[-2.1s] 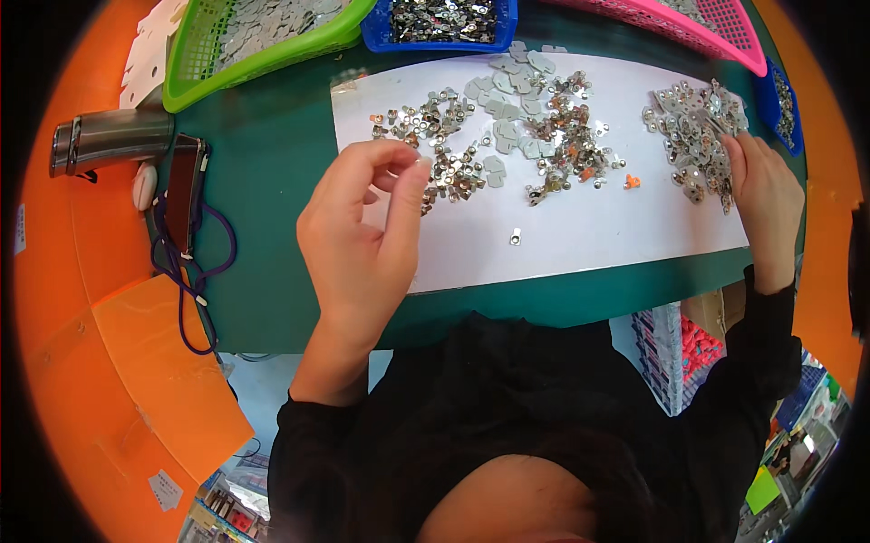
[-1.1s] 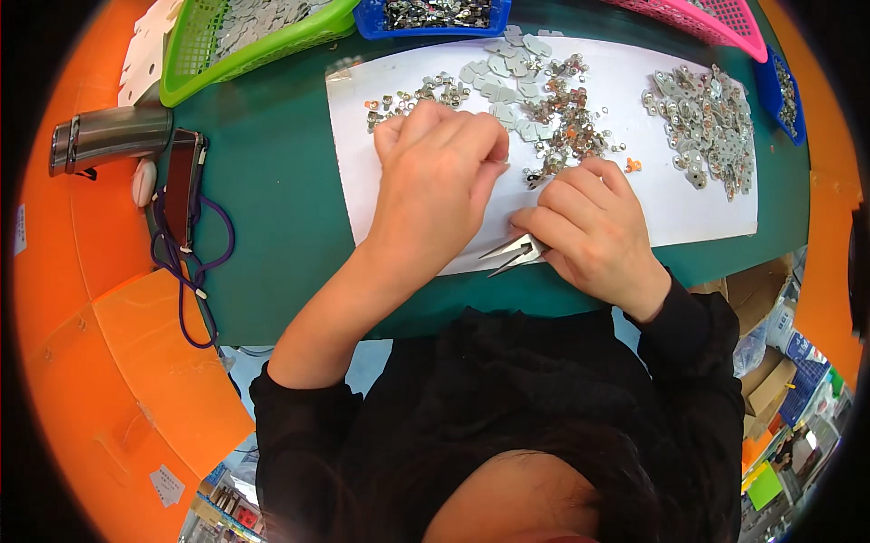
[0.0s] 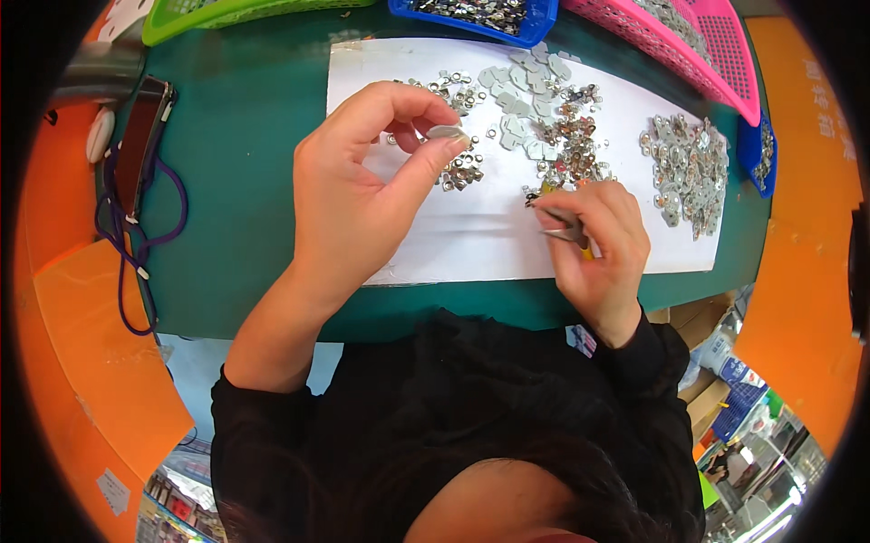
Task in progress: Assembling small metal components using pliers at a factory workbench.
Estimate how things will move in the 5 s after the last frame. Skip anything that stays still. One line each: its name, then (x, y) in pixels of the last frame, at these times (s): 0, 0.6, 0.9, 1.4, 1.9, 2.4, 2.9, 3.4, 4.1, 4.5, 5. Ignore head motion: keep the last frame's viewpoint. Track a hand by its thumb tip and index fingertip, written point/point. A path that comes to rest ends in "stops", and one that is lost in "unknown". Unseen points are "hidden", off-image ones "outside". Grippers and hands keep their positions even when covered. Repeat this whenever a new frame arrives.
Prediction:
yellow-handled needle-nose pliers: (576, 233) (538, 242) (507, 237) (597, 215) (587, 194) (583, 197) (588, 189) (585, 240) (562, 199) (557, 200) (549, 186)
flat grey disc: (446, 133) (446, 126) (443, 124) (479, 152) (508, 199) (496, 196) (517, 226) (508, 214) (485, 199) (493, 204) (478, 165)
small metal clip: hidden hidden hidden (537, 197) (521, 190) (512, 194) (525, 215) (517, 201) (498, 192) (501, 199) hidden
left hand: (451, 140)/(443, 119) (458, 142)/(446, 115) (455, 142)/(443, 115) (479, 165)/(486, 135) (500, 198)/(500, 185) (497, 205)/(501, 190) (496, 227)/(498, 221) (491, 216)/(499, 207) (468, 209)/(459, 195) (476, 207)/(474, 194) (479, 171)/(491, 150)
right hand: (555, 223)/(550, 205) (511, 234)/(510, 220) (498, 230)/(487, 213) (549, 199)/(543, 190) (530, 196)/(529, 180) (533, 199)/(534, 188) (533, 211)/(525, 202) (532, 209)/(536, 199) (565, 190)/(552, 135) (570, 196)/(553, 140) (542, 196)/(550, 169)

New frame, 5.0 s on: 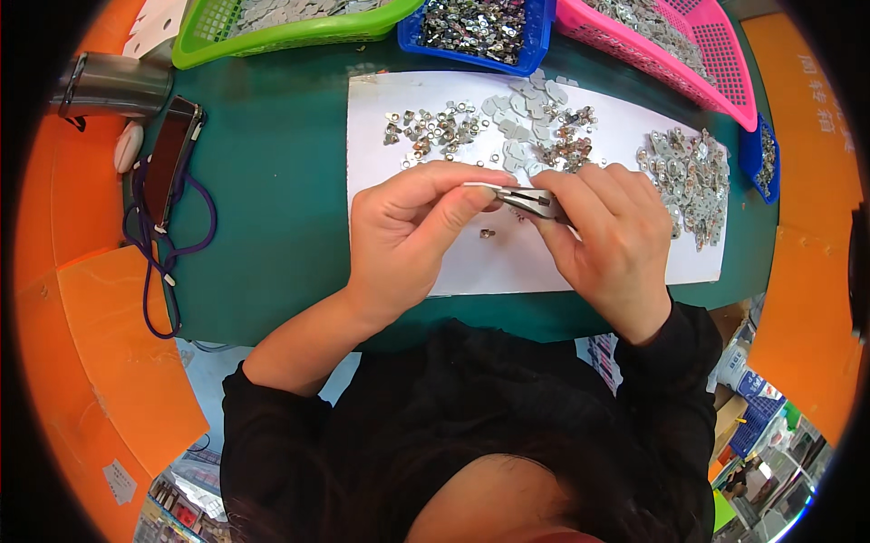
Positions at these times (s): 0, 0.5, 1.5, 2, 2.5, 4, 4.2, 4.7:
yellow-handled needle-nose pliers: (548, 205) (529, 231) (538, 215) (525, 210) (519, 214) (670, 194) (638, 199) (631, 189)
flat grey disc: (481, 187) (469, 186) (465, 183) (454, 172) (456, 176) (428, 164) (462, 185) (480, 188)
left hand: (482, 193)/(493, 173) (468, 191)/(480, 192) (470, 183)/(466, 197) (457, 174)/(456, 190) (459, 175)/(454, 192) (415, 160)/(435, 174) (448, 174)/(465, 186) (475, 189)/(485, 196)
right hand: (543, 214)/(548, 189) (531, 225)/(526, 288) (532, 228)/(544, 217) (510, 221)/(523, 211) (507, 223)/(520, 222) (627, 198)/(638, 192) (618, 201)/(627, 194) (612, 189)/(620, 180)

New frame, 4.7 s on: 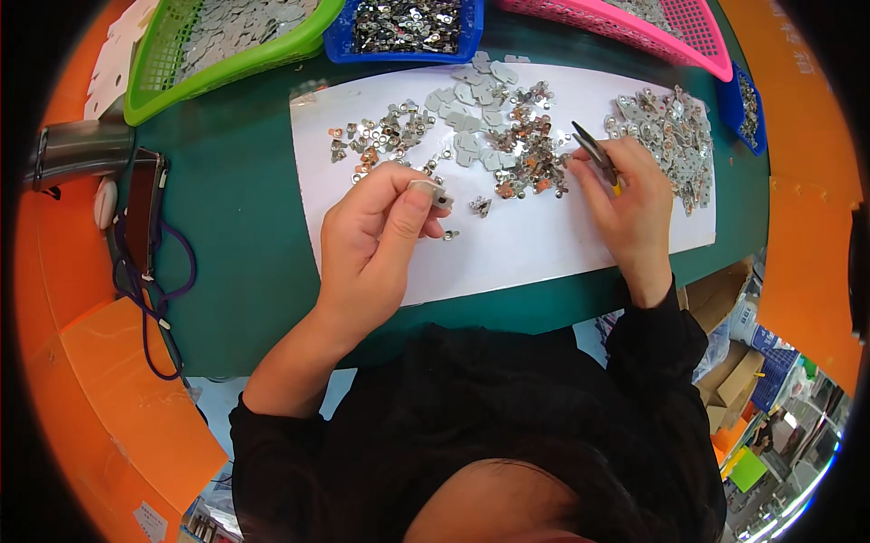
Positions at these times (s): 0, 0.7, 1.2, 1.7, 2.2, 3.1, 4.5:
yellow-handled needle-nose pliers: (604, 162) (556, 224) (553, 239) (572, 226) (546, 212) (529, 229) (511, 251)
flat grey disc: (431, 191) (479, 236) (477, 234) (477, 248) (473, 229) (481, 240) (455, 239)
small metal clip: (567, 159) (482, 230) (476, 220) (484, 240) (470, 219) (478, 233) hidden
left hand: (424, 193)/(440, 198) (465, 236)/(467, 224) (454, 236)/(460, 218) (460, 240)/(467, 214) (454, 227)/(458, 208) (458, 235)/(458, 223) (443, 233)/(437, 238)
right hand: (584, 164)/(591, 153) (522, 227)/(501, 217) (549, 237)/(497, 218) (503, 255)/(493, 229) (501, 247)/(525, 192) (491, 259)/(517, 216) (502, 237)/(526, 296)

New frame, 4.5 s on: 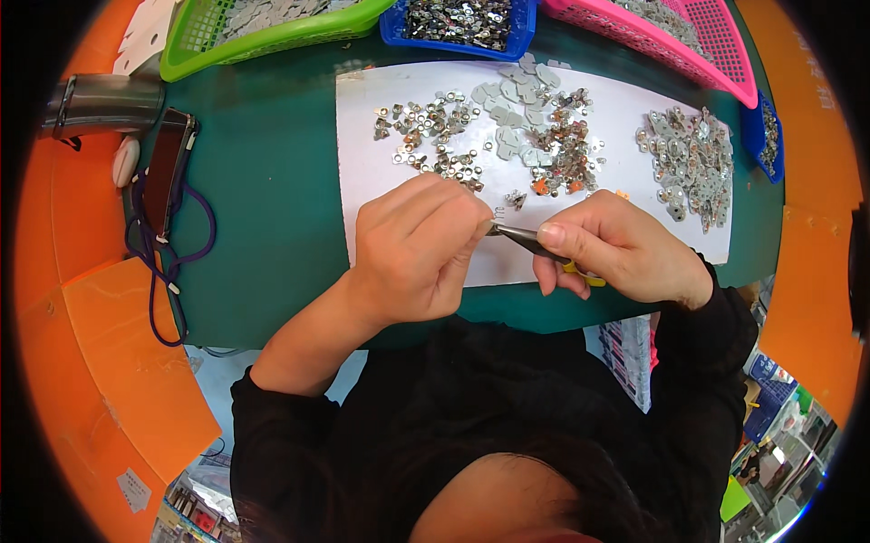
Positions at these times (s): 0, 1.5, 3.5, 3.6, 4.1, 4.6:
yellow-handled needle-nose pliers: (544, 244) (547, 219) (658, 231) (657, 231) (631, 218) (510, 157)
flat grey disc: hidden hidden (511, 145) (479, 126) (401, 137) (407, 146)
left hand: (480, 220)/(475, 223) (475, 222)/(476, 222) (498, 146)/(502, 136) (483, 130)/(482, 119) (406, 146)/(395, 123) (407, 149)/(398, 130)
right hand: (539, 229)/(553, 291) (550, 239)/(587, 215) (636, 222)/(628, 198) (634, 222)/(627, 199) (598, 198)/(608, 194) (513, 169)/(506, 140)

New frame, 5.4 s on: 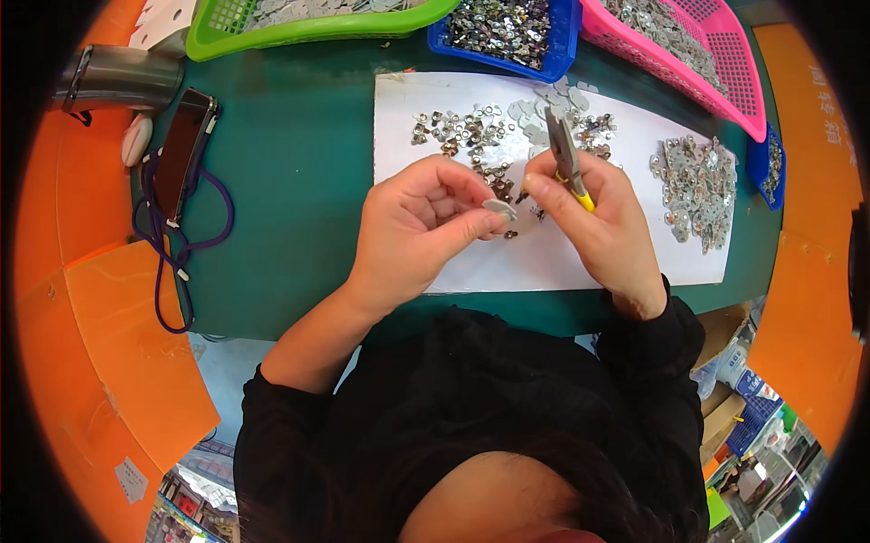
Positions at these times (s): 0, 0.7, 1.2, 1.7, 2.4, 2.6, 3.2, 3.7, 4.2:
yellow-handled needle-nose pliers: (568, 166) (564, 210) (567, 273) (583, 275) (571, 235) (568, 234) (547, 252) (548, 260) (544, 241)
flat grey disc: (499, 209) (515, 246) (509, 230) (522, 255) (506, 253) (502, 247) (502, 228) (496, 248) (490, 223)
small metal clip: (522, 195) (527, 236) (524, 235) (526, 247) (517, 247) (515, 244) hidden hidden hidden
left hand: (491, 219)/(486, 192) (495, 239)/(499, 243) (499, 240)/(502, 215) (482, 256)/(518, 223) (490, 248)/(501, 226) (495, 245)/(510, 210) (483, 221)/(504, 215) (484, 242)/(488, 241) (482, 215)/(480, 227)
right hand: (531, 179)/(532, 180) (533, 225)/(540, 219) (520, 248)/(532, 214) (546, 254)/(560, 221) (583, 236)/(580, 189) (584, 238)/(580, 195) (552, 252)/(558, 294) (553, 253)/(576, 302) (545, 254)/(569, 250)

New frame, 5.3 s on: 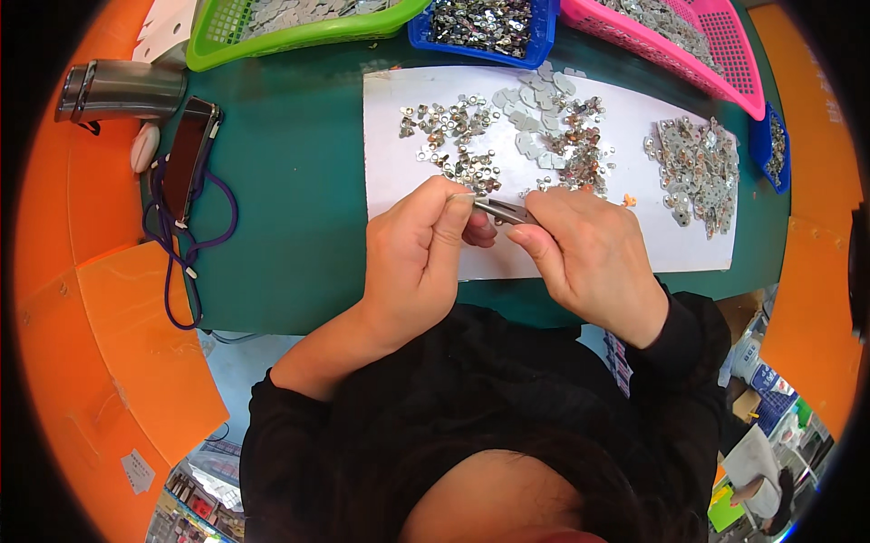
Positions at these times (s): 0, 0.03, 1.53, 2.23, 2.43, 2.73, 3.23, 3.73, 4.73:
yellow-handled needle-nose pliers: (522, 216) (523, 216) (585, 214) (601, 223) (559, 218) (552, 210) (538, 222) (542, 229) (529, 251)
flat grey disc: (465, 197) (466, 197) (518, 217) (501, 224) (488, 213) (479, 210) (481, 220) (485, 216) (484, 235)
small metal clip: hidden hidden (525, 197) (511, 218) (495, 206) (485, 201) (491, 211) hidden hidden
left hand: (465, 198)/(473, 213) (466, 198)/(475, 214) (512, 224)/(506, 169) (491, 223)/(504, 198) (469, 213)/(480, 190) (468, 212)/(472, 187) (470, 216)/(474, 201) (464, 209)/(472, 214) (474, 224)/(469, 235)
right hand: (514, 234)/(540, 226) (517, 234)/(540, 225) (562, 204)/(553, 188) (552, 233)/(548, 207) (554, 228)/(558, 197) (538, 222)/(549, 197) (529, 232)/(537, 209) (535, 236)/(544, 218) (517, 269)/(550, 301)

